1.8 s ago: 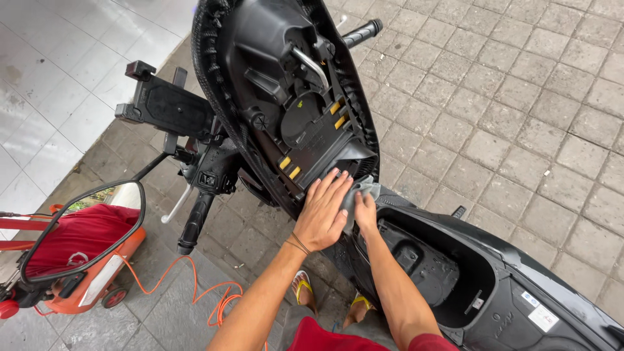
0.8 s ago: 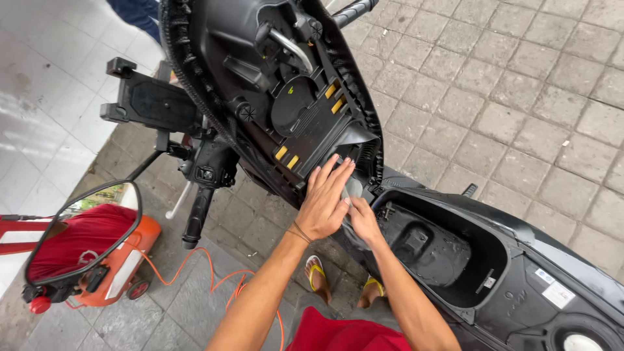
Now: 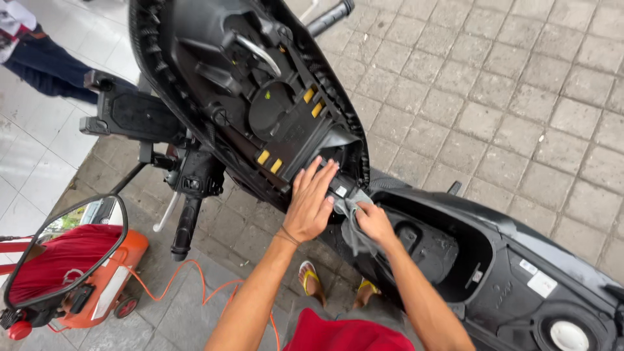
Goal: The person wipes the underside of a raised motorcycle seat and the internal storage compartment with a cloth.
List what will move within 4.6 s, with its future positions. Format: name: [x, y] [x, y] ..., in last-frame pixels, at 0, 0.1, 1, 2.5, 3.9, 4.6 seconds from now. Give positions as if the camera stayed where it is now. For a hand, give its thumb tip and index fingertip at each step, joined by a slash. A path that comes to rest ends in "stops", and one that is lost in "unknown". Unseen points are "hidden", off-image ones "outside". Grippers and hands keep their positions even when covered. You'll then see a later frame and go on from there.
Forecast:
grey cleaning cloth: [356, 219] [343, 219] [342, 209] [346, 207] [347, 211] [348, 205]
right hand: [353, 209]/[350, 205] [340, 204]/[341, 192] [328, 195]/[325, 195] [324, 198]/[329, 197] [346, 196]/[351, 192] [335, 202]/[337, 198]

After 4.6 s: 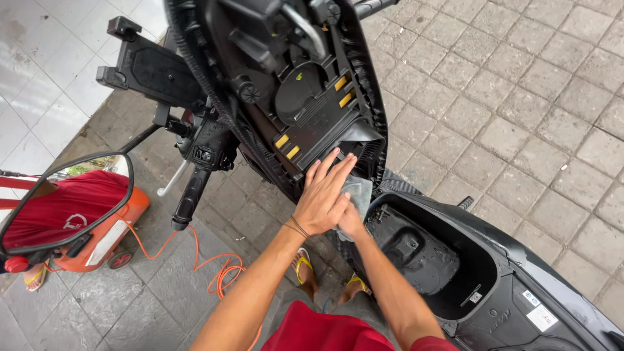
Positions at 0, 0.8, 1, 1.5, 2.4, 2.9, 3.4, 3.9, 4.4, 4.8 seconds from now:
grey cleaning cloth: [356, 200] [313, 208] [311, 205] [319, 207] [361, 155] [342, 164] [348, 182] [358, 239] [403, 283] [447, 314]
left hand: [350, 194]/[357, 157] [346, 254]/[355, 229] [315, 223]/[324, 198] [284, 183]/[291, 157] [296, 191]/[298, 161] [296, 196]/[296, 160] [325, 227]/[315, 176] [366, 232]/[371, 201] [366, 228]/[377, 183] [374, 210]/[382, 171]
right hand: [343, 195]/[345, 192] [310, 221]/[311, 212] [306, 219]/[305, 209] [311, 207]/[308, 186] [337, 140]/[345, 125] [309, 184]/[329, 147] [301, 232]/[340, 162] [367, 293]/[377, 271] outside/[498, 345] outside

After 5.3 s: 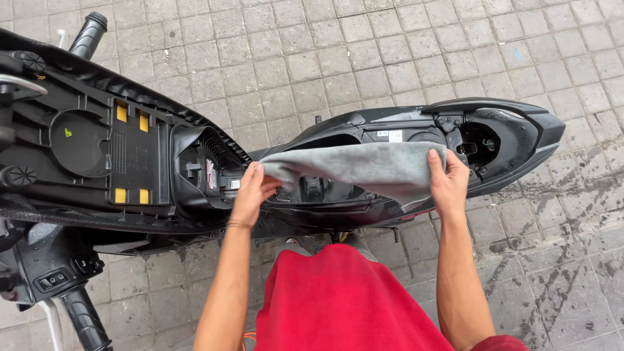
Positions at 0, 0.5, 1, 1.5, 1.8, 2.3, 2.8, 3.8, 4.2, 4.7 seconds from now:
grey cleaning cloth: [361, 169] [361, 168] [348, 173] [431, 147] [424, 126] [412, 123] [393, 160] [393, 166] [409, 158] [424, 151]
left hand: [265, 165]/[274, 166] [285, 164]/[275, 147] [320, 152]/[329, 151] [420, 195]/[424, 160] [382, 179]/[366, 160] [376, 171]/[364, 159] [371, 179]/[367, 177] [368, 195]/[365, 193] [370, 188]/[366, 177] [369, 189]/[366, 178]
right hand: [433, 152]/[428, 153] [444, 144]/[440, 143] [343, 180]/[344, 167] [442, 150]/[437, 150] [393, 131]/[403, 116] [380, 126]/[389, 115] [372, 170]/[373, 157] [374, 174]/[377, 159] [388, 166]/[394, 152] [410, 161]/[414, 150]

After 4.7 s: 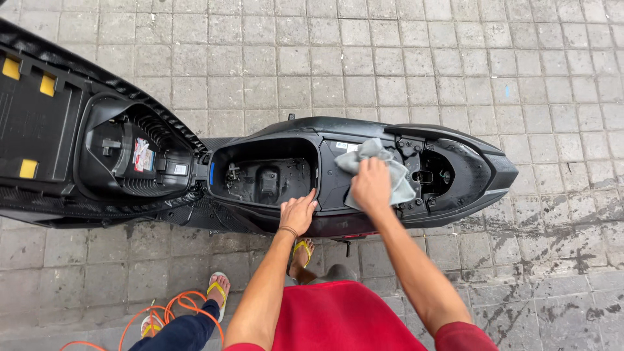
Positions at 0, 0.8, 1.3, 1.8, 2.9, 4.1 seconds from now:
grey cleaning cloth: [376, 173] [361, 200] [330, 188] [331, 194] [376, 171] [356, 201]
left hand: [315, 201]/[315, 189] [314, 200]/[316, 187] [315, 201]/[314, 196] [315, 210]/[315, 206] [327, 198]/[317, 186] [353, 186]/[343, 183]
right hand: [360, 180]/[367, 170] [347, 215]/[349, 206] [317, 199]/[323, 186] [318, 206]/[319, 187] [360, 173]/[366, 168] [389, 179]/[379, 182]

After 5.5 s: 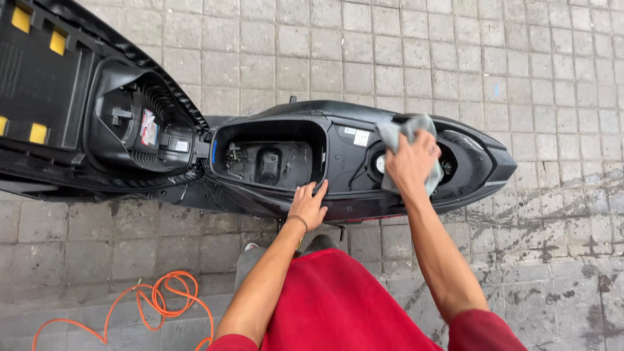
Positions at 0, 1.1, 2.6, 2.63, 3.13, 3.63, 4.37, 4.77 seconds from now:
grey cleaning cloth: [409, 153] [384, 186] [296, 196] [293, 196] [261, 192] [225, 148] [267, 134] [295, 158]
left hand: [325, 209]/[326, 182] [330, 207]/[327, 180] [277, 193]/[269, 174] [274, 192]/[265, 172] [227, 176]/[209, 157] [220, 178]/[214, 162] [212, 170]/[208, 157] [223, 174]/[213, 162]
right hand: [385, 156]/[396, 147] [350, 185]/[358, 181] [275, 178]/[285, 187] [274, 178]/[280, 186] [252, 178]/[264, 190] [227, 141]/[231, 150] [265, 136]/[264, 133] [293, 148]/[309, 146]

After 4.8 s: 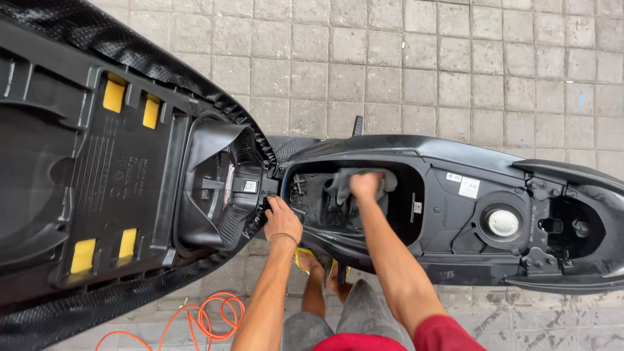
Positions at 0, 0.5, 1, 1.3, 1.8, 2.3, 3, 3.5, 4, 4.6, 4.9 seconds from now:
grey cleaning cloth: [357, 185] [340, 193] [362, 210] [314, 193] [319, 189] [326, 226] [409, 184] [397, 176] [399, 207] [453, 248] [428, 286]
left hand: [288, 215]/[276, 199] [304, 193]/[283, 173] [302, 191]/[284, 172] [303, 186]/[284, 168] [302, 187]/[284, 169] [303, 187]/[286, 169] [304, 191]/[286, 172] [306, 191]/[288, 173] [334, 230]/[321, 211] [406, 265]/[397, 243] [442, 294]/[410, 261]
right hand: [357, 175]/[374, 171] [333, 191]/[335, 195] [363, 209]/[365, 210] [329, 224]/[336, 228] [305, 197]/[316, 189] [317, 215]/[319, 219] [385, 195]/[386, 189] [386, 197]/[387, 191] [388, 213]/[391, 202] [432, 270]/[444, 252] [441, 311]/[437, 297]

